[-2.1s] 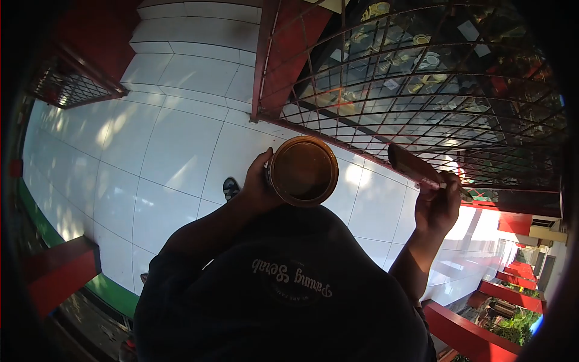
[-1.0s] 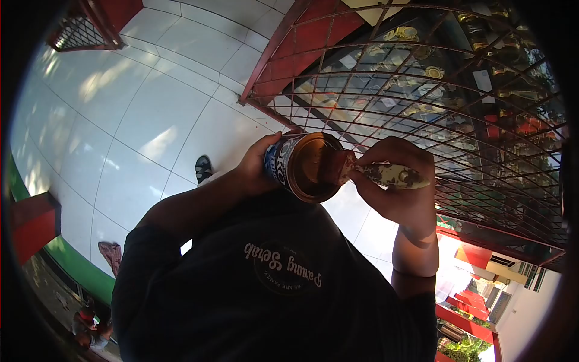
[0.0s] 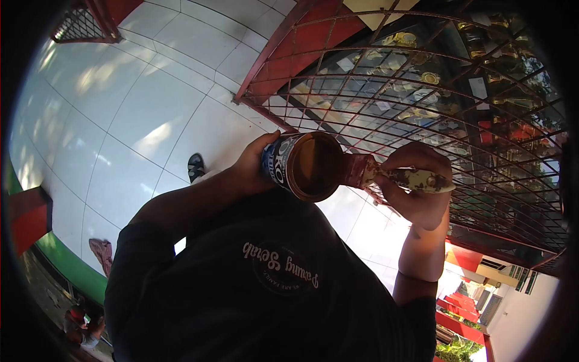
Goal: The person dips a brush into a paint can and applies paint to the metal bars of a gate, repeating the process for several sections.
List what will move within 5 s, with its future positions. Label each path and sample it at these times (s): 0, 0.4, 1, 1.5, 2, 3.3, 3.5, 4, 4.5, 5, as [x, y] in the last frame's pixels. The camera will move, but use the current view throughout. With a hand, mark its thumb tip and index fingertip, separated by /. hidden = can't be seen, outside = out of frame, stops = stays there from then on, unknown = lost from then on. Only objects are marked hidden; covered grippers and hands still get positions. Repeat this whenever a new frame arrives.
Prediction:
open paint can with blue and white label: [304, 166] [301, 171] [298, 176] [296, 179] [292, 176] [293, 160] [290, 149] [236, 122] [195, 90] [186, 58]
paintbrush with stained yellow handle: [380, 174] [380, 183] [390, 186] [372, 213] [367, 224] [381, 201] [394, 174] [364, 164] [360, 145] [332, 135]
left hand: [280, 132]/[304, 138] [277, 135]/[301, 143] [273, 141]/[298, 148] [271, 144]/[298, 152] [266, 144]/[293, 153] [267, 131]/[292, 139] [260, 120]/[287, 127] [217, 110]/[246, 100] [178, 74]/[224, 78] [188, 41]/[219, 47]
right hand: [383, 178]/[388, 168] [388, 191]/[391, 179] [396, 197]/[404, 181] [376, 234]/[376, 226] [372, 254]/[366, 245] [384, 225]/[389, 221] [399, 191]/[410, 185] [378, 182]/[381, 175] [373, 159]/[372, 155] [341, 150]/[340, 145]

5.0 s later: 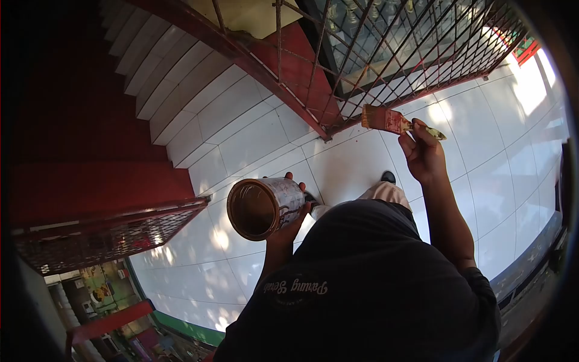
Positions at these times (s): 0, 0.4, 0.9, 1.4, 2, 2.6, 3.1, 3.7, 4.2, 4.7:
open paint can with blue and white label: [264, 208] [222, 189] [197, 185] [200, 185] [204, 180] [206, 178] [208, 178] stops
paintbrush with stained yellow handle: [401, 123] [345, 120] [323, 103] [313, 99] [316, 99] [309, 96] [317, 94] [311, 103] [311, 104] [326, 109]
left hand: [251, 201]/[270, 178] [214, 178]/[233, 161] [199, 172]/[213, 157] [201, 173]/[214, 158] [204, 166]/[219, 153] [207, 165]/[222, 154] stops
right hand: [418, 126]/[413, 121] [349, 124]/[352, 120] [323, 104]/[325, 101] [313, 102]/[316, 98] [314, 100]/[316, 97] [309, 100]/[311, 96] [317, 96]/[319, 92] [311, 108]/[313, 103] [309, 113]/[310, 107] [326, 111]/[331, 108]

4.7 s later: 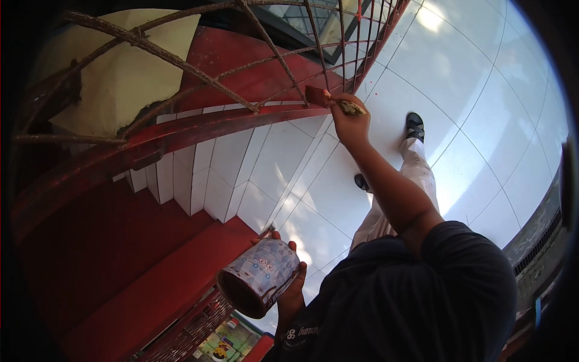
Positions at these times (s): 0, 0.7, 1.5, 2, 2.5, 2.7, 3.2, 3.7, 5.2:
open paint can with blue and white label: [258, 278] [260, 278] [262, 277] [264, 275] [267, 276] [268, 276] [270, 273] [273, 262] [302, 268]
paintbrush with stained yellow handle: [332, 100] [331, 73] [343, 76] [344, 76] [334, 82] [341, 80] [324, 108] [383, 205] outside
right hand: [333, 103]/[336, 95] [332, 71]/[333, 68] [342, 79]/[342, 72] [340, 78]/[341, 75] [335, 81]/[336, 79] [340, 80]/[340, 76] [328, 112]/[322, 106] [398, 210]/[397, 197] outside

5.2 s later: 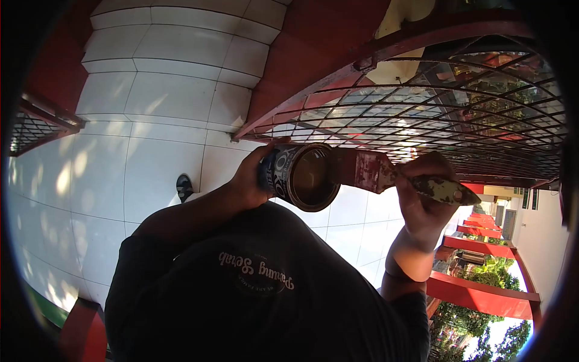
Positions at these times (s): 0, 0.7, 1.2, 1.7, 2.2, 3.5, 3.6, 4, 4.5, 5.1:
open paint can with blue and white label: [300, 176] [294, 170] [294, 160] [283, 140] [233, 93] [220, 101] [215, 100] [222, 97] stops
paintbrush with stained yellow handle: [396, 176] [391, 174] [366, 176] [349, 160] [321, 138] [306, 127] [308, 123] [302, 125] stops
left hand: [272, 141]/[292, 140] [260, 140]/[283, 139] [265, 133]/[290, 136] [281, 123]/[299, 117] [237, 79]/[252, 80] [225, 89]/[239, 89] [219, 89]/[234, 90] [225, 84]/[240, 87] [226, 87]/[239, 93] [227, 84]/[239, 85]
right hand: [397, 181]/[406, 172] [396, 173]/[400, 164] [380, 175]/[376, 165] [355, 166]/[355, 163] [316, 141]/[321, 140] [299, 131]/[306, 129] [301, 129]/[307, 127] [297, 129]/[302, 127] [303, 128]/[304, 128] [305, 130]/[305, 130]

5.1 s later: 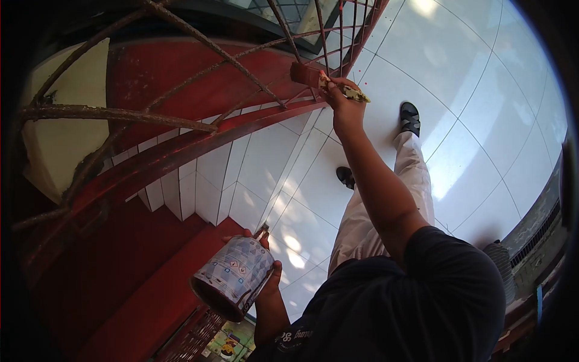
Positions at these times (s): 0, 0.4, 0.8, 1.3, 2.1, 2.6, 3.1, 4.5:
open paint can with blue and white label: [233, 277] [235, 276] [233, 276] [232, 273] [259, 283] [252, 297] [263, 320] [461, 352]
paintbrush with stained yellow handle: [327, 82] [329, 81] [314, 87] [320, 83] [408, 94] [450, 51] [513, 178] hidden
left hand: [228, 255]/[230, 236] [231, 257]/[233, 237] [231, 255]/[239, 233] [230, 254]/[236, 237] [242, 270]/[245, 242] [238, 299]/[235, 265] [248, 324]/[253, 303] outside/[477, 338]
right hand: [329, 85]/[331, 80] [333, 83]/[334, 80] [319, 91]/[320, 86] [322, 85]/[322, 83] [409, 97]/[409, 92] [448, 48]/[446, 46] [512, 180]/[510, 180] unknown

